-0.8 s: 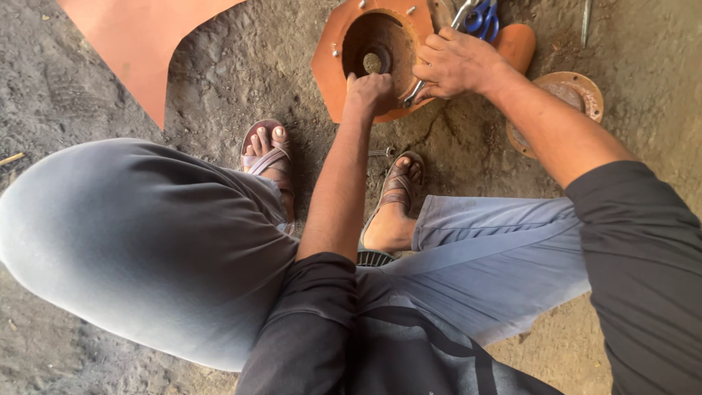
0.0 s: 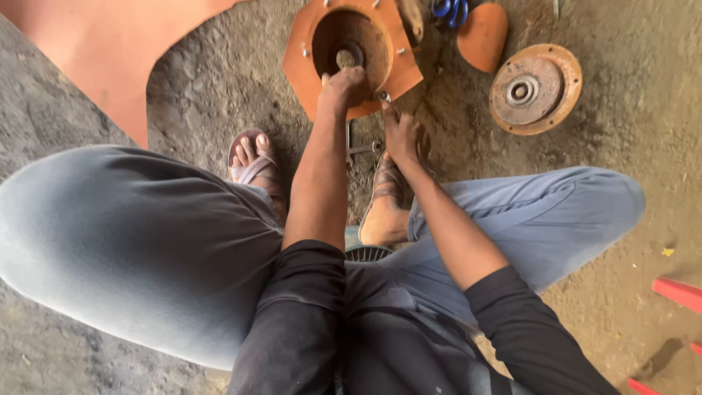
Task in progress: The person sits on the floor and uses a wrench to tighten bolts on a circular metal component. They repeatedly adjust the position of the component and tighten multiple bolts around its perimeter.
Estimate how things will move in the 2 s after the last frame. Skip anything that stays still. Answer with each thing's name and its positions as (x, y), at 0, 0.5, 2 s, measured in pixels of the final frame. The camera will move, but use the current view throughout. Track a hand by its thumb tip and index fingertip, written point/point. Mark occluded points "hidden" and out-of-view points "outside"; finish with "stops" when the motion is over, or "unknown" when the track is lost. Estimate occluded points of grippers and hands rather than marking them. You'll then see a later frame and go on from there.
silver metal wrench: (405, 140) (433, 63) (427, 65)
left hand: (370, 89)/(359, 85) (378, 91)/(364, 85) (380, 102)/(377, 93)
right hand: (381, 97)/(396, 122) (396, 98)/(419, 80) (404, 89)/(425, 82)

